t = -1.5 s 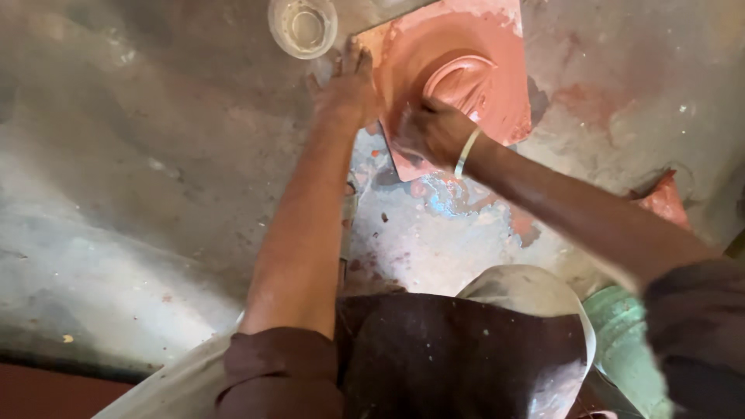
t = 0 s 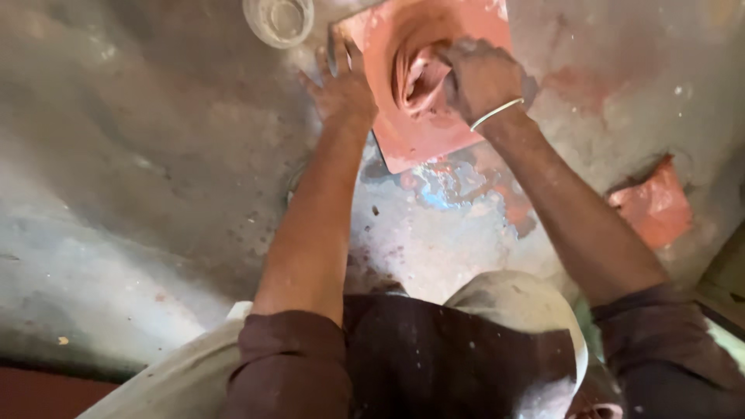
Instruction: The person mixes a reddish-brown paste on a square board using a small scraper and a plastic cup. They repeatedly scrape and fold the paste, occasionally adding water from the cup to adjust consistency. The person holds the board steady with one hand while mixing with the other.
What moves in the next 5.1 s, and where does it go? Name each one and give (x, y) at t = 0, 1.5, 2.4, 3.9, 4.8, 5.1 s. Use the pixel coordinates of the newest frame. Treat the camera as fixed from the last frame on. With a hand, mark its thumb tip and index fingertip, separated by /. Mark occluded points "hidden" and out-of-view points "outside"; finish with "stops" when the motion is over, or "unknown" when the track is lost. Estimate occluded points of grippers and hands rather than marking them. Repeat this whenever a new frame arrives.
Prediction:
small metal scraper: (440, 77) (468, 67) (442, 68) (480, 69) (451, 67) (474, 77)
left hand: (363, 94)/(349, 37) (356, 83)/(347, 34) (359, 83)/(348, 29) (360, 86)/(351, 30) (338, 37)/(242, 2) (342, 44)/(249, 12)
right hand: (448, 91)/(440, 75) (472, 69)/(475, 61) (452, 85)/(452, 72) (480, 76)/(489, 64) (461, 75)/(454, 60) (484, 76)/(479, 70)

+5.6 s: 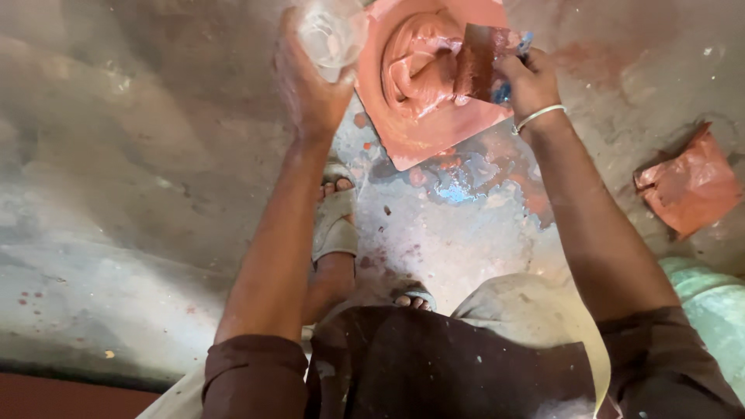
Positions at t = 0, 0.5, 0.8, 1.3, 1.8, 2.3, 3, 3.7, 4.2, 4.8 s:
square mixing board with reddish paste: (428, 70) (428, 70) (428, 70) (428, 70) (428, 70) (404, 82) (422, 73) (415, 67) (418, 63) (412, 69)
small metal scraper: (489, 64) (487, 64) (488, 63) (473, 88) (426, 79) (431, 72) (387, 107) (390, 99) (467, 36) (421, 61)
clear plastic cup: (329, 37) (397, 68) (398, 71) (380, 62) (249, 42) (226, 65) stops
left hand: (354, 58)/(294, 9) (401, 104)/(383, 30) (401, 105)/(388, 32) (386, 94)/(355, 32) (285, 65)/(206, 46) (337, 106)/(329, 54) (331, 77)/(329, 44) (337, 79)/(326, 43) (339, 79)/(329, 42) (338, 88)/(329, 47)
right hand: (504, 62)/(499, 60) (498, 62)/(492, 59) (500, 61)/(495, 65) (477, 84)/(478, 83) (439, 107)/(434, 94) (451, 71)/(452, 66) (396, 129)/(402, 126) (400, 114)/(403, 113) (468, 37)/(472, 29) (440, 78)/(434, 60)

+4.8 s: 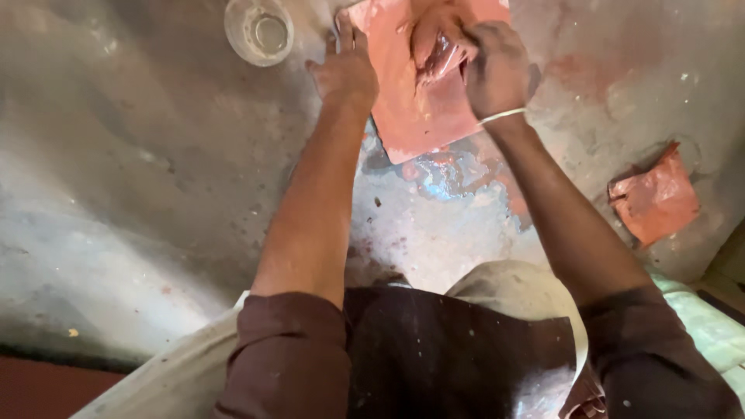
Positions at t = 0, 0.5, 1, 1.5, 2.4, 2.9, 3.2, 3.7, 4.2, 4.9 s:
square mixing board with reddish paste: (431, 65) (437, 73) (436, 68) (434, 63) (438, 63) (443, 68) (460, 82) (470, 78) (311, 125) (249, 239)
small metal scraper: (454, 56) (425, 73) (417, 39) (442, 48) (441, 72) (471, 71) (515, 125) (506, 113) (346, 191) (231, 166)
left hand: (362, 74)/(356, 31) (361, 76)/(355, 29) (363, 74)/(358, 28) (359, 72)/(354, 27) (366, 72)/(359, 19) (380, 62)/(360, 4) (400, 34)/outside (438, 99)/(436, 90) (299, 181)/(308, 182) (250, 298)/(246, 277)
right hand: (470, 74)/(468, 56) (445, 85)/(442, 74) (433, 51)/(430, 37) (451, 44)/(452, 37) (456, 84)/(452, 71) (483, 83)/(480, 68) (544, 124)/(537, 117) (528, 169)/(529, 148) (368, 246)/(347, 226) (245, 171)/(253, 162)

